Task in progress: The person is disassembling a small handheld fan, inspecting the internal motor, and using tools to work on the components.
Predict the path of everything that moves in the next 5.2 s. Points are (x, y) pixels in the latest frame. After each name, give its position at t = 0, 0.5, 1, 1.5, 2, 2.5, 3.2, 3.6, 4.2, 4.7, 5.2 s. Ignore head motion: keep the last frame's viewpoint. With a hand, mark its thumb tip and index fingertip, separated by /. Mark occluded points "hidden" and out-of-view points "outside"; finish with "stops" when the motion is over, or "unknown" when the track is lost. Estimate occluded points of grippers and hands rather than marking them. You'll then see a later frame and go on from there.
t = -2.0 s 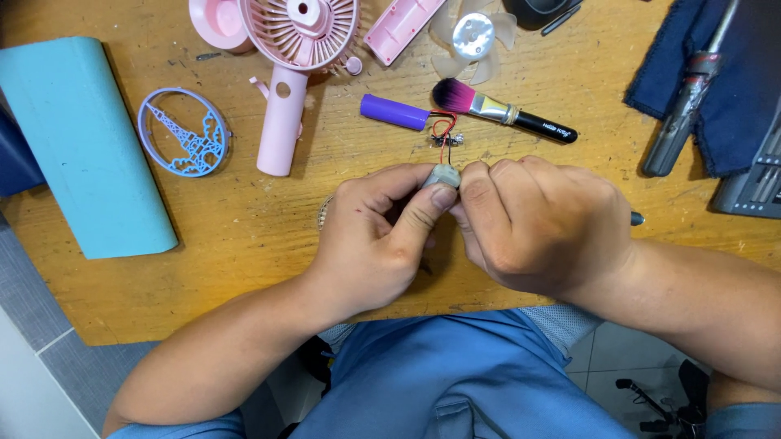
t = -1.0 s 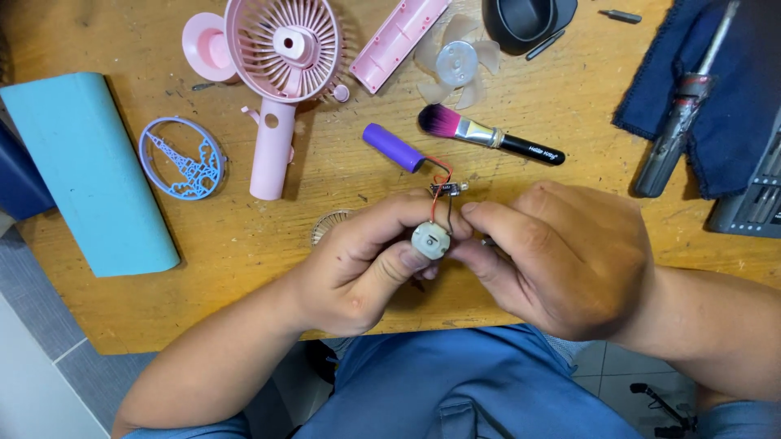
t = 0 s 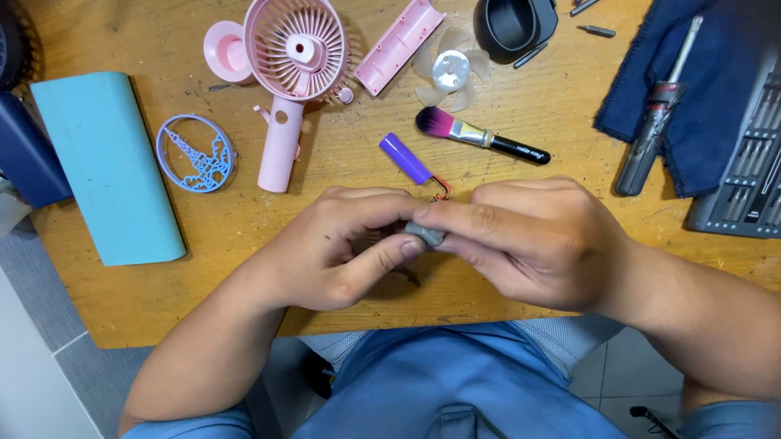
small silver DC motor: (425, 233) (425, 209) (409, 187) (411, 187) (421, 185) (420, 185) (410, 162) (416, 166) (418, 169) stops
small purple circuit board: hidden hidden (445, 196) (422, 212) (428, 210) (421, 211) (413, 212) stops
slim dark precision screwdriver: (480, 232) (485, 229) (519, 168) (488, 171) (459, 183) (449, 181) (432, 164) (436, 169) (528, 171) (527, 171) (527, 177)
left hand: (413, 250)/(435, 229) (429, 243)/(429, 185) (402, 222)/(414, 162) (383, 200)/(420, 161) (411, 211)/(434, 160) (407, 210)/(431, 155) (407, 187)/(425, 168) (410, 186)/(433, 176) (418, 187)/(439, 186) (418, 191)/(440, 195) (417, 190)/(436, 189)
right hand: (444, 243)/(416, 214) (442, 230)/(443, 205) (510, 179)/(490, 119) (490, 183)/(470, 149) (467, 191)/(457, 170) (466, 190)/(461, 173) (460, 168)/(441, 145) (430, 176)/(451, 156) (434, 172)/(459, 169) (437, 168)/(461, 172) (440, 162)/(463, 176)

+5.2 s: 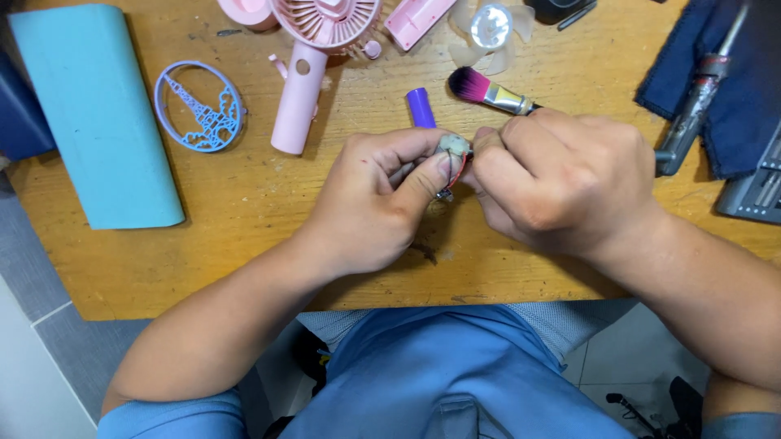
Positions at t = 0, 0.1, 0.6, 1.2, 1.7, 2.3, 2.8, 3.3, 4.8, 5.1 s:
small silver DC motor: (453, 146) (452, 145) (450, 141) (459, 144) (460, 149) (452, 153) (452, 159) (452, 133) (473, 149) (471, 147)
small purple circuit board: (443, 194) (443, 193) (443, 191) (457, 195) (454, 195) (471, 179) (472, 176) (487, 157) hidden hidden
slim dark precision screwdriver: (567, 155) (565, 155) (527, 152) (484, 149) (579, 175) (535, 139) (534, 154) (580, 77) (621, 128) (621, 128)
left hand: (448, 165)/(468, 164) (449, 166)/(473, 162) (450, 162)/(470, 166) (449, 167)/(476, 158) (456, 175)/(476, 166) (453, 174)/(484, 131) (450, 171)/(482, 132) (451, 165)/(466, 105) (471, 171)/(466, 127) (468, 170)/(464, 123)
right hand: (471, 135)/(496, 152) (481, 125)/(506, 157) (487, 127)/(502, 153) (475, 162)/(495, 147) (477, 148)/(503, 152) (534, 140)/(533, 85) (546, 151)/(515, 106) (588, 81)/(577, 40) (475, 164)/(480, 155) (479, 166)/(464, 136)

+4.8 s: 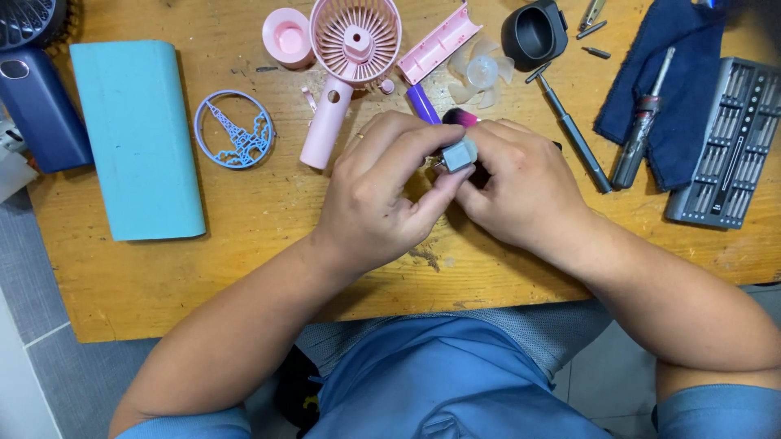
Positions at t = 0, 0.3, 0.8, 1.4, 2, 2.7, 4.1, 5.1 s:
right hand: (459, 174)/(463, 164) (463, 173)/(450, 148) (468, 171)/(460, 145) (472, 174)/(466, 152) stops

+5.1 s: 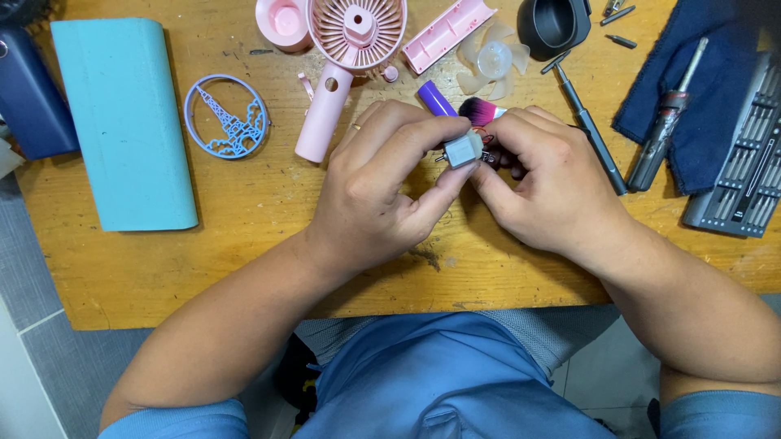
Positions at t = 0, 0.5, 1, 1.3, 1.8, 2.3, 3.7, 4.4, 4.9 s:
small silver DC motor: (464, 150) (465, 147) (471, 152) (473, 154) (486, 148) (471, 167) (418, 137) (440, 223) (440, 223)
small purple circuit board: (489, 156) (491, 154) hidden hidden hidden hidden (448, 152) (449, 156) (441, 164)
makeup brush with pink bristles: (494, 113) (494, 113) (494, 113) (494, 113) (494, 113) (494, 113) (564, 98) (569, 107) (520, 138)
left hand: (464, 166)/(462, 123) (467, 169)/(465, 126) (464, 174)/(482, 132) (460, 187)/(485, 140) (463, 177)/(483, 147) (454, 175)/(459, 159) (409, 128)/(435, 97) (426, 145)/(426, 142) (430, 178)/(433, 139)
right hand: (480, 169)/(478, 145) (480, 172)/(480, 148) (490, 171)/(504, 81) (487, 175)/(480, 101) (491, 187)/(492, 109) (473, 186)/(483, 129) (557, 113)/(576, 89) (570, 90)/(591, 75) (528, 133)/(534, 109)

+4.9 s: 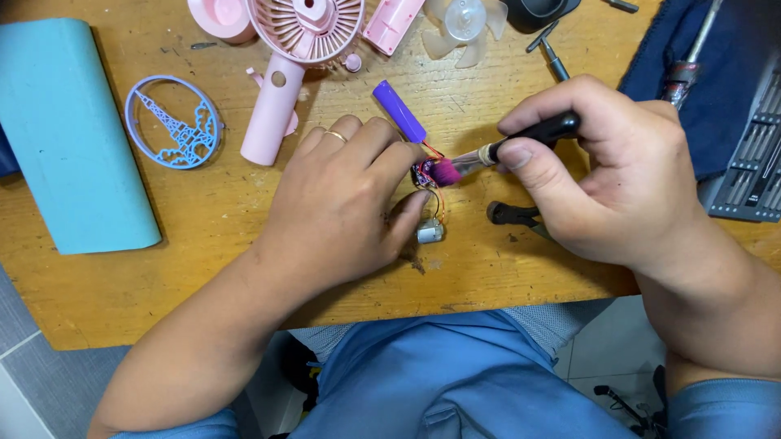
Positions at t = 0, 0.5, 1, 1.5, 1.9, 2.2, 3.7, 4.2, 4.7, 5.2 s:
purple cylindrical battery: (399, 112) (399, 112) (399, 112) (393, 150) (412, 153) (423, 194) (415, 190) (414, 194) (418, 183) (422, 183)
small purple circuit board: (423, 174) (430, 176) (430, 176) (430, 176) (471, 147) (509, 157) (486, 167) (488, 169) (484, 151) (486, 156)
makeup brush with pink bristles: (503, 149) (551, 85) (566, 77) stops
pink handheld fan body: (290, 54) (290, 54) (281, 68) (312, 78) (323, 65) (357, 68) (406, 91) (418, 96) (428, 100) (428, 100)
left hand: (411, 193)/(410, 152) (341, 112)/(342, 77) (292, 94)/(238, 23) (278, 88)/(308, 45) (290, 97)/(319, 37) (336, 107)/(340, 28) (386, 176)/(402, 76) (389, 175)/(415, 82) (402, 188)/(418, 84) (404, 188)/(416, 87)
right hand: (512, 144)/(516, 119) (574, 76)/(606, 23) (430, 162)/(429, 137) (426, 179)/(412, 128) (436, 174)/(435, 144) (466, 201)/(449, 172) (449, 205)/(444, 129) (431, 203)/(450, 150) (442, 178)/(451, 133) (453, 182)/(463, 122)

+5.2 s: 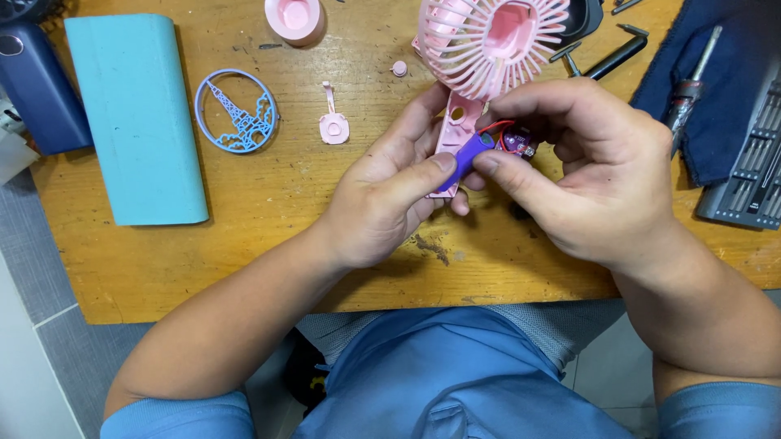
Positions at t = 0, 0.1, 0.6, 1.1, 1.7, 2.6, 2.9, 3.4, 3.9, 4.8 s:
purple cylindrical battery: (464, 160) (465, 161) (464, 162) (468, 167) (465, 177) (452, 174) (485, 164) (457, 187) (450, 182) (450, 182)
small purple circuit board: (519, 144) (518, 148) (528, 148) (523, 151) (530, 156) hidden hidden hidden (499, 156) (499, 156)
makeup brush with pink bristles: (593, 76) (593, 76) (593, 76) (593, 76) (593, 76) (593, 76) (593, 76) (593, 76) (593, 76) (510, 167)
pink handheld fan body: (471, 90) (471, 91) (465, 84) (462, 86) (478, 102) (473, 94) (407, 31) (373, 24) (420, 52) (425, 72)
left hand: (445, 166)/(458, 82) (446, 168)/(458, 80) (443, 169)/(455, 80) (447, 179)/(452, 76) (441, 188)/(468, 91) (442, 175)/(464, 94) (408, 107)/(402, 26) (384, 93)/(397, 31) (398, 119)/(438, 67) (423, 149)/(446, 87)
right hand: (491, 160)/(506, 104) (487, 168)/(505, 110) (498, 166)/(504, 115) (488, 179)/(499, 126) (491, 180)/(490, 147) (487, 181)/(489, 159) (521, 168)/(524, 150) (504, 176)/(499, 131) (617, 105)/(599, 60) (549, 176)/(561, 162)

